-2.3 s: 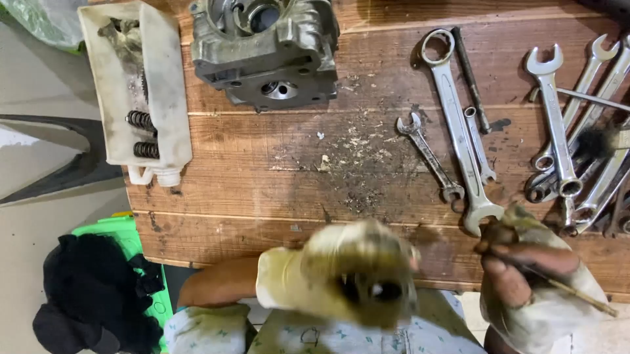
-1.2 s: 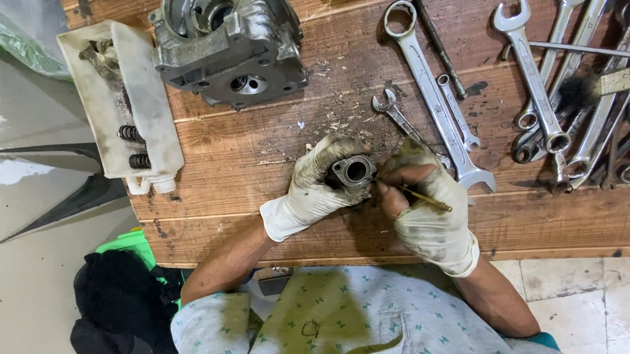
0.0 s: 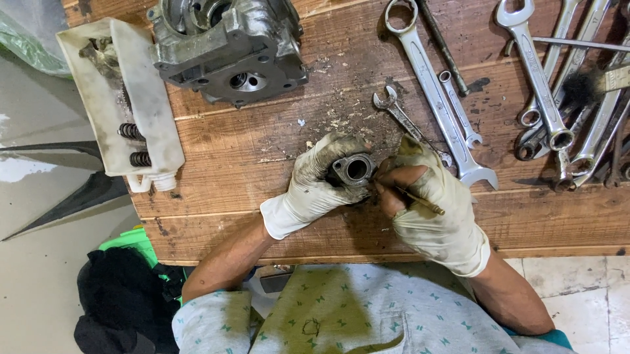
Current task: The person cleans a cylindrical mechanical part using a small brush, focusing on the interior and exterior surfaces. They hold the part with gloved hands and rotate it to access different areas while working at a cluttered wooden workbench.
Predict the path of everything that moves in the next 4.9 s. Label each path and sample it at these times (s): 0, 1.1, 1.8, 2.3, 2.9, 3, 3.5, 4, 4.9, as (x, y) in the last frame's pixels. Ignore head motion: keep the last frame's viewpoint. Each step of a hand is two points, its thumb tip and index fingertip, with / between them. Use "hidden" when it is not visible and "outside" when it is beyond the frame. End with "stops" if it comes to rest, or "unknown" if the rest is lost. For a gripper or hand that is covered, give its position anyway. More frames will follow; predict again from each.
thin brass-handled cleaning brush: (413, 197) (414, 199) (403, 206) (419, 200) (417, 199) (420, 193) (419, 194) (415, 198) (422, 182)
left hand: (372, 182)/(362, 148) (371, 184)/(361, 149) (368, 189)/(356, 145) (371, 190)/(364, 150) (375, 189)/(367, 152) (374, 187)/(366, 152) (374, 191)/(368, 153) (374, 194)/(368, 153) (373, 197)/(368, 155)
right hand: (382, 178)/(384, 164) (374, 183)/(378, 171) (363, 184)/(365, 174) (375, 180)/(379, 170) (377, 180)/(381, 170) (378, 178)/(384, 168) (378, 177)/(384, 169) (376, 175)/(381, 167) (385, 175)/(395, 166)

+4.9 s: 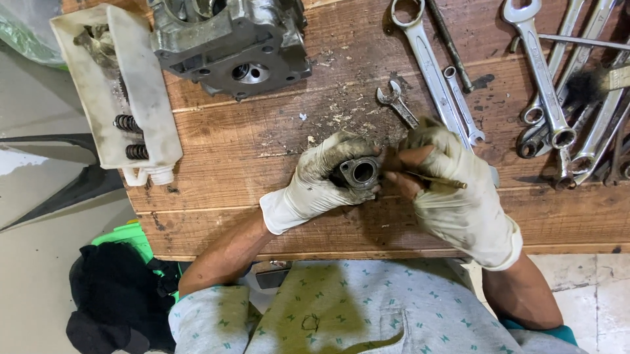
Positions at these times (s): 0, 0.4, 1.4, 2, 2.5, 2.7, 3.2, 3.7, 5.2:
flanged cylindrical metal part: (361, 173) (362, 174) (361, 175) (368, 251) (350, 155) (353, 156) (357, 162) (356, 163) (350, 166)
thin brass-handled cleaning brush: (428, 178) (430, 174) (414, 204) (514, 282) (432, 186) (422, 180) (428, 179) (420, 186) (403, 200)
left hand: (377, 192)/(373, 149) (378, 192)/(375, 150) (375, 195)/(374, 153) (374, 278)/(379, 258) (377, 166)/(349, 120) (375, 168)/(349, 122) (368, 166)/(352, 134) (368, 167)/(355, 134) (354, 156)/(351, 140)
right hand: (390, 170)/(401, 161) (389, 171)/(400, 162) (380, 186)/(393, 182) (464, 244)/(448, 250) (398, 177)/(407, 174) (393, 173)/(401, 168) (393, 173)/(400, 166) (386, 174)/(388, 164) (374, 177)/(372, 168)

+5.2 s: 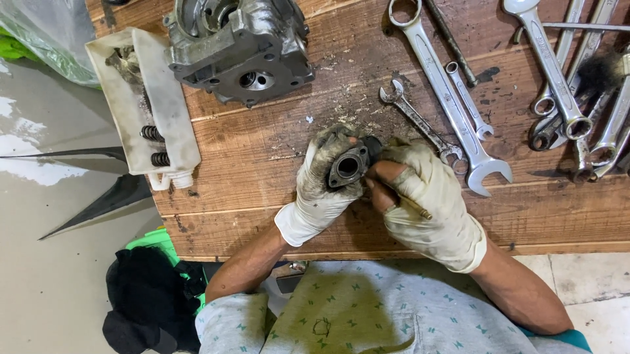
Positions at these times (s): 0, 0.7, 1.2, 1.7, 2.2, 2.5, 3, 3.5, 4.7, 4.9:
left hand: (354, 156)/(350, 140) (367, 174)/(351, 142) (362, 159)/(351, 141) (362, 159)/(350, 139) (360, 156)/(350, 137) (353, 158)/(348, 137) (364, 170)/(346, 142) (356, 160)/(345, 141) (368, 181)/(349, 147) (370, 184)/(349, 147)
right hand: (373, 175)/(370, 167) (370, 184)/(367, 169) (367, 184)/(367, 175) (366, 185)/(366, 178) (366, 185)/(364, 178) (370, 182)/(367, 174) (365, 182)/(361, 175) (381, 168)/(380, 158) (368, 180)/(365, 167) (362, 187)/(358, 178)

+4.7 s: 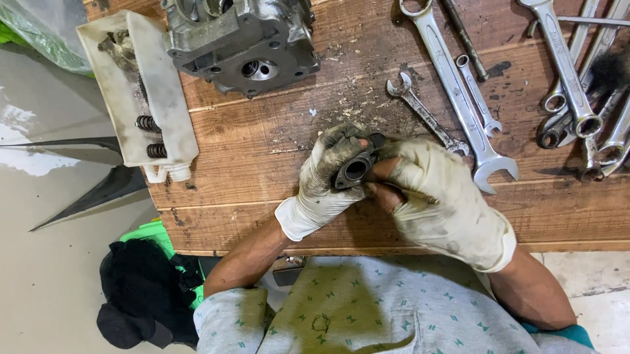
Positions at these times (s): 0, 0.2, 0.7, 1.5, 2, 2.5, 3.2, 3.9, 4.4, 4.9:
thin brass-handled cleaning brush: (406, 190) (407, 195) (412, 195) (411, 194) (410, 195) (407, 199) (403, 199) (412, 183) (415, 187) (416, 182)
left hand: (375, 176)/(357, 141) (377, 180)/(357, 141) (361, 154)/(359, 137) (362, 148)/(358, 137) (362, 152)/(355, 137) (373, 163)/(356, 138) (374, 175)/(353, 140) (372, 161)/(354, 137) (372, 164)/(357, 138) (373, 169)/(355, 140)
right hand: (376, 176)/(374, 162) (369, 183)/(366, 173) (375, 180)/(376, 170) (377, 175)/(374, 168) (374, 178)/(371, 171) (373, 177)/(371, 169) (368, 178)/(368, 170) (378, 173)/(379, 160) (381, 166)/(385, 139) (379, 168)/(383, 141)

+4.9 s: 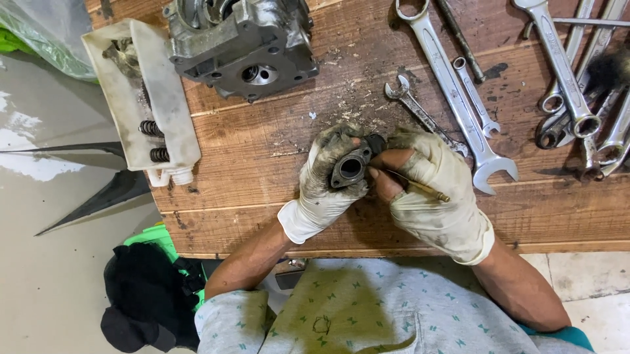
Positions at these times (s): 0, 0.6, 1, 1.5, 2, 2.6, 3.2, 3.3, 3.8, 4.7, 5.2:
flanged cylindrical metal part: (352, 166) (352, 166) (353, 167) (352, 167) (353, 168) (354, 168) (351, 169) (356, 167) (377, 249) (236, 57) (261, 31)
thin brass-handled cleaning brush: (412, 183) (409, 183) (405, 196) (396, 196) (387, 203) (389, 193) (381, 216) (385, 180) (551, 252) hidden (419, 64)
left hand: (371, 170)/(352, 142) (365, 159)/(352, 140) (362, 159)/(354, 140) (366, 174)/(355, 144) (366, 174)/(357, 145) (371, 175)/(358, 143) (364, 177)/(361, 146) (374, 183)/(360, 143) (401, 291)/(383, 256) (326, 89)/outside (322, 52)/outside
right hand: (376, 169)/(379, 143) (369, 174)/(370, 151) (373, 190)/(370, 167) (366, 165)/(371, 158) (367, 165)/(367, 161) (376, 161)/(376, 160) (355, 182)/(357, 174) (374, 158)/(378, 152) (487, 203)/(496, 216) unknown

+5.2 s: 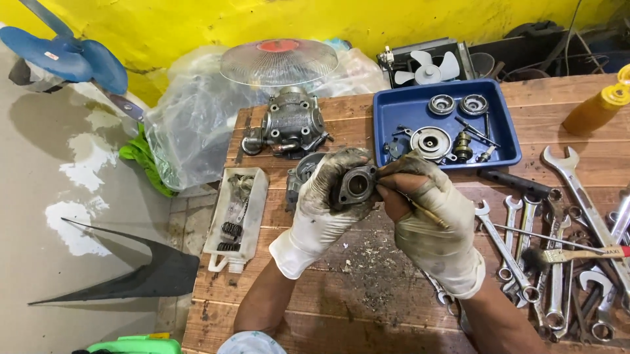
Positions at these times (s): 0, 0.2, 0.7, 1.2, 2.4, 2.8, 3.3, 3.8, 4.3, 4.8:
flanged cylindrical metal part: (357, 185) (359, 187) (364, 195) (361, 194) (369, 191) (370, 192) (368, 203) (373, 194) (371, 294) (350, 213)
thin brass-handled cleaning brush: (414, 205) (407, 210) (411, 222) (414, 217) (410, 216) (405, 233) (422, 228) (407, 228) (507, 258) (446, 224)
left hand: (378, 197)/(363, 162) (376, 196)/(364, 160) (380, 187)/(382, 168) (378, 189)/(379, 166) (385, 188)/(379, 161) (383, 198)/(378, 165) (390, 205)/(383, 166) (388, 197)/(380, 170) (393, 333)/(401, 283) (371, 221)/(351, 183)
right hand: (382, 186)/(386, 184) (380, 182)/(384, 175) (380, 188)/(385, 186) (376, 193)/(380, 187) (386, 177)/(386, 174) (381, 205)/(375, 207) (390, 188)/(386, 188) (383, 207)/(386, 208) (429, 239)/(441, 221) (399, 232)/(406, 220)

